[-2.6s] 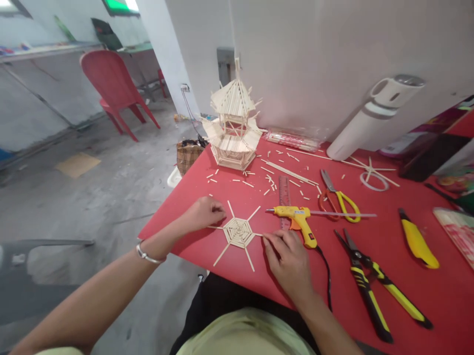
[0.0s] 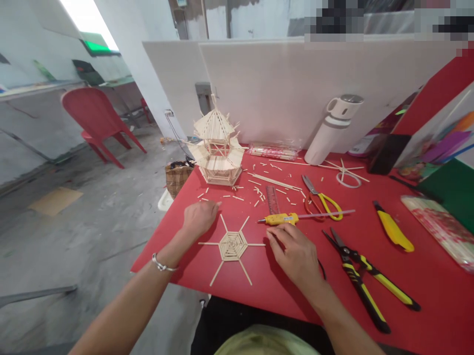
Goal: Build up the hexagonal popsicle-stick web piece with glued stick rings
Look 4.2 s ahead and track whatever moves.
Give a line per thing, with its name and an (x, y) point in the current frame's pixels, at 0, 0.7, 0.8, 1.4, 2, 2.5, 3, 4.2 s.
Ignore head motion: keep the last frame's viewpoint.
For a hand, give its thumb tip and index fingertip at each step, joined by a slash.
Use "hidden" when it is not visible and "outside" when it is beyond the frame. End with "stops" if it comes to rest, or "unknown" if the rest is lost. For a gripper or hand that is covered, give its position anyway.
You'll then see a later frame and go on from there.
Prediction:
short wooden stick: (238, 198) (232, 201) (221, 216) (220, 235) (221, 237) (220, 238) (215, 219) (224, 202)
left hand: (218, 204)/(212, 213) (229, 203)/(231, 205) (222, 216)/(221, 220) (220, 235)/(215, 240) (222, 237)/(216, 241) (222, 236)/(217, 240) (218, 217)/(213, 223) (217, 191)/(219, 193)
right hand: (272, 234)/(268, 231) (277, 237)/(273, 234) (267, 243)/(263, 241) (258, 258)/(254, 256) (261, 260)/(257, 258) (261, 261)/(257, 259) (261, 260)/(256, 259) (276, 229)/(271, 227)

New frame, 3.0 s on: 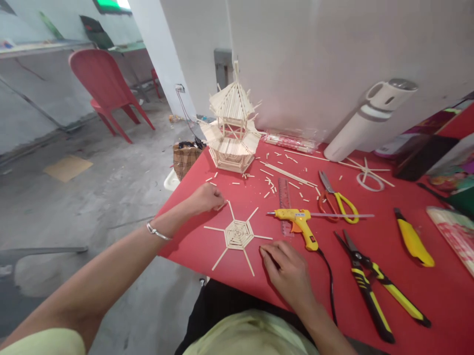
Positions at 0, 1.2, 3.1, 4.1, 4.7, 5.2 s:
short wooden stick: (222, 205) (234, 190) stops
short wooden stick: hidden hidden (265, 179) (226, 224) stops
left hand: (225, 203)/(220, 208) (226, 176)/(228, 178) (264, 181)/(264, 184) (232, 221)/(224, 222) (232, 223)/(226, 227) (231, 227)/(226, 228)
right hand: (267, 253)/(262, 250) (289, 224)/(283, 221) (296, 172)/(300, 168) (267, 243)/(264, 241) (269, 245)/(263, 241) (266, 243)/(263, 233)

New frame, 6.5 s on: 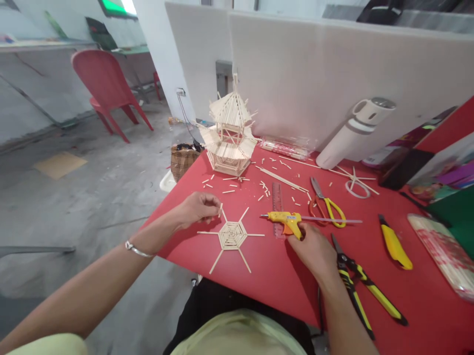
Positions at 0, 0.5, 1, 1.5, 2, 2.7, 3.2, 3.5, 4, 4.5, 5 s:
yellow hot glue gun: (287, 221) (276, 210) (259, 205) (258, 205) (257, 205) (257, 208) (259, 208) (254, 214) (250, 211) (249, 215) (243, 222)
short wooden stick: (221, 210) (220, 209) (213, 213) (211, 214) (208, 212) (205, 207) (209, 209) (211, 215) (216, 218) stops
left hand: (220, 214)/(219, 213) (221, 211)/(220, 210) (212, 215)/(215, 215) (211, 216)/(213, 216) (210, 217)/(209, 215) (206, 211)/(204, 211) (209, 212)/(206, 215) (214, 216)/(209, 217) (218, 217)/(214, 219) stops
right hand: (295, 234)/(297, 228) (266, 230)/(277, 223) (259, 219)/(267, 213) (259, 220)/(266, 213) (256, 220)/(265, 212) (258, 223)/(264, 214) (260, 222)/(266, 215) (260, 225)/(265, 218) (258, 222)/(262, 218) (257, 225)/(261, 221) (251, 231)/(254, 226)

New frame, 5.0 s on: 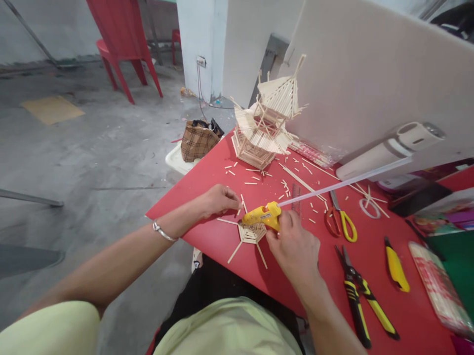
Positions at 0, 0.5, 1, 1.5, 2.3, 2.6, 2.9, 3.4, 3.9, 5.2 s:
yellow hot glue gun: (266, 216) (266, 218) (284, 223) (320, 230) stops
short wooden stick: (240, 208) (240, 209) (240, 212) (244, 214) stops
left hand: (244, 207)/(238, 210) (244, 208)/(239, 211) (243, 213)/(240, 215) (249, 216)/(241, 217) (249, 217)/(242, 218) (246, 216)/(240, 219) (246, 216)/(242, 219) (244, 216)/(240, 219) (242, 216)/(235, 221) (246, 217)/(241, 219)
right hand: (275, 227)/(280, 222) (276, 229)/(280, 223) (279, 232)/(287, 236) (322, 240)/(323, 246) (279, 236)/(273, 230) (276, 236)/(272, 227) (277, 236)/(272, 230) stops

